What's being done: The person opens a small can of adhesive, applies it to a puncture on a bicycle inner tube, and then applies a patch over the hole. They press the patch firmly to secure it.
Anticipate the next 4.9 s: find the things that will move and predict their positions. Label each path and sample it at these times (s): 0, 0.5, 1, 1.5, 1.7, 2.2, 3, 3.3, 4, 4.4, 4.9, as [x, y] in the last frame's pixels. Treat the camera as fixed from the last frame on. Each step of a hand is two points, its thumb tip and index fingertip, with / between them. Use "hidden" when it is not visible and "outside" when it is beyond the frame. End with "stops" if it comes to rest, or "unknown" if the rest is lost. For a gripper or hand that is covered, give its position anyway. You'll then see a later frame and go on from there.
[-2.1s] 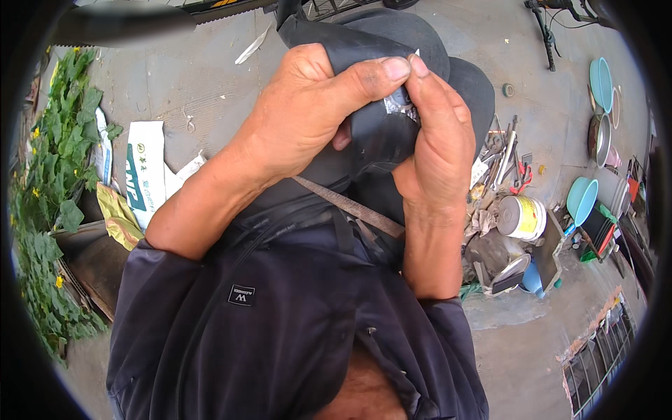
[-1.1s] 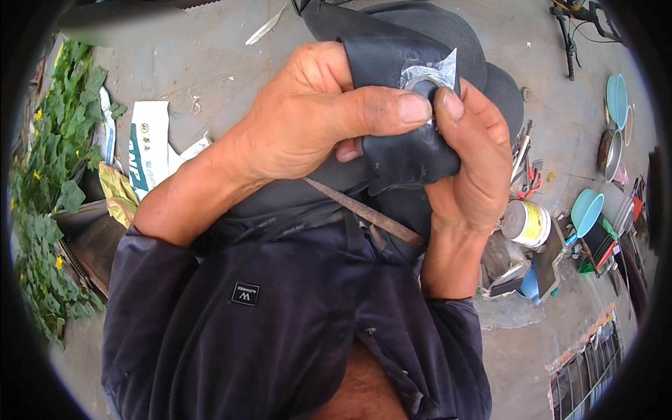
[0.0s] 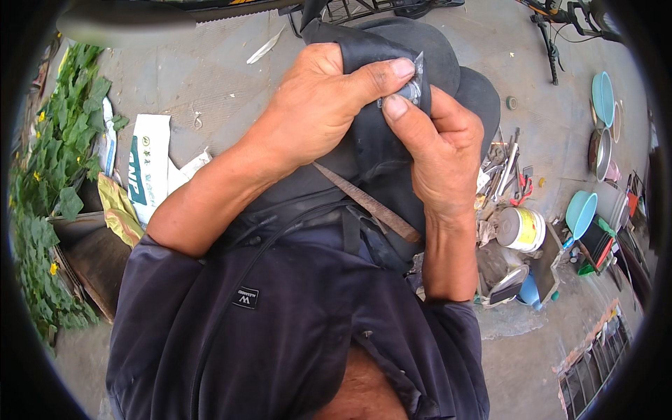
black rubber bicycle inner tube with patch: [376, 113] [383, 110] [384, 78] [396, 91] [396, 85] [385, 100] [389, 101] [384, 71] [380, 94] [378, 90] [393, 99]
left hand: [414, 70]/[416, 82] [409, 63]/[400, 102] [421, 126]/[418, 111] [396, 134]/[398, 118] [416, 128]/[411, 113] [374, 49]/[389, 92] [384, 53]/[386, 93] [397, 97]/[397, 99] [389, 24]/[410, 57] [392, 20]/[401, 57] [404, 17]/[386, 68]
right hand: [389, 100]/[379, 96] [441, 91]/[402, 98] [408, 85]/[405, 89] [429, 87]/[419, 96] [437, 81]/[423, 90] [422, 110]/[431, 88] [440, 69]/[446, 60] [424, 77]/[425, 72] [393, 74]/[372, 87] [388, 74]/[378, 79] [424, 56]/[403, 100]

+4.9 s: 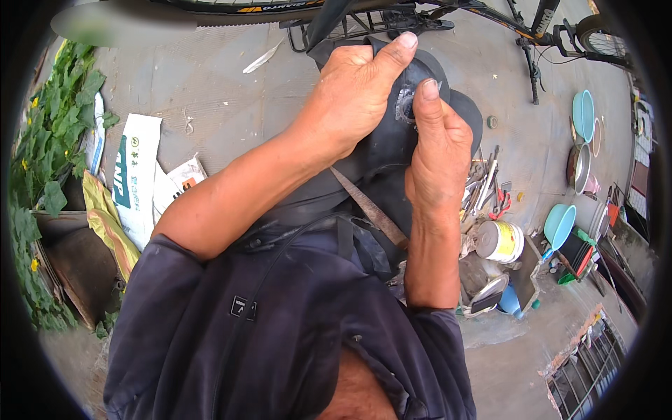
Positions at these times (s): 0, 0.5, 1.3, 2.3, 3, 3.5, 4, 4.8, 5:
black rubber bicycle inner tube with patch: [392, 115] [393, 113] [390, 117] [405, 102] [409, 117] [395, 136] [389, 135] [384, 123] [384, 121]
left hand: [407, 44]/[386, 87] [410, 46]/[391, 84] [406, 50]/[381, 98] [429, 148]/[417, 141] [412, 159]/[412, 142] [424, 99]/[393, 139] [410, 100]/[395, 131] [401, 86]/[390, 106] [400, 86]/[392, 105]
right hand: [422, 79]/[401, 117] [426, 89]/[405, 108] [416, 105]/[401, 122] [435, 106]/[422, 127] [428, 113]/[412, 119] [446, 106]/[406, 103] [433, 104]/[405, 107] [415, 117]/[428, 98] [417, 129]/[427, 109]

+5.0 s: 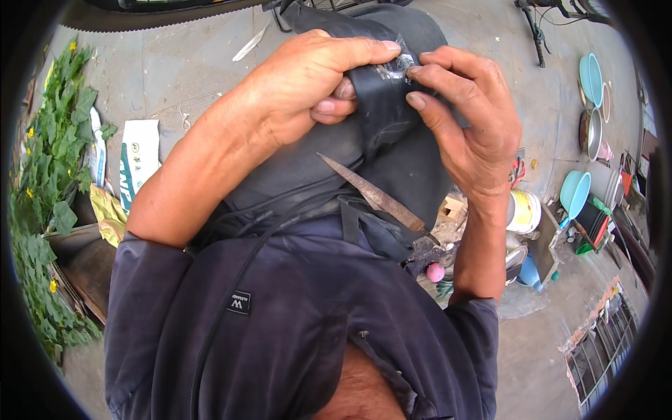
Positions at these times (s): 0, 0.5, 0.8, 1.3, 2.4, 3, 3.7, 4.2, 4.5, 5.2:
black rubber bicycle inner tube with patch: [378, 88] [378, 94] [376, 102] [374, 64] [368, 63] [374, 65] [381, 66] [384, 85] [373, 80] [376, 85]
left hand: [391, 48]/[385, 70] [392, 50]/[384, 84] [393, 67]/[386, 94] [399, 100]/[388, 94] [392, 81]/[401, 95] [406, 83]/[408, 102] [415, 79]/[422, 79] [424, 125]/[419, 108] [411, 123]/[396, 126] [412, 125]/[408, 105]
right hand: [417, 94]/[424, 70] [439, 62]/[447, 46] [396, 87]/[405, 56] [418, 93]/[407, 78] [411, 63]/[389, 86] [402, 94]/[383, 99] [418, 101]/[394, 86] [437, 89]/[421, 110] [405, 94]/[409, 122] [441, 88]/[442, 62]

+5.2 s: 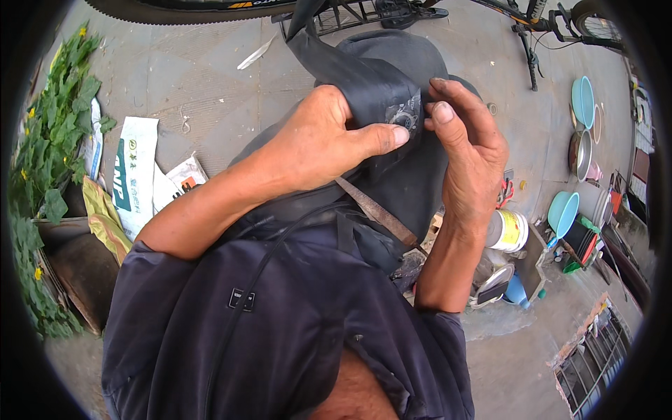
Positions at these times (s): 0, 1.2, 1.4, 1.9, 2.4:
left hand: [409, 138]/[407, 121] [402, 123]/[405, 125] [403, 125]/[406, 126] stops
right hand: [437, 106]/[439, 82] [406, 132]/[420, 122] [409, 131]/[423, 121] [446, 99]/[458, 80] [423, 118]/[435, 104]

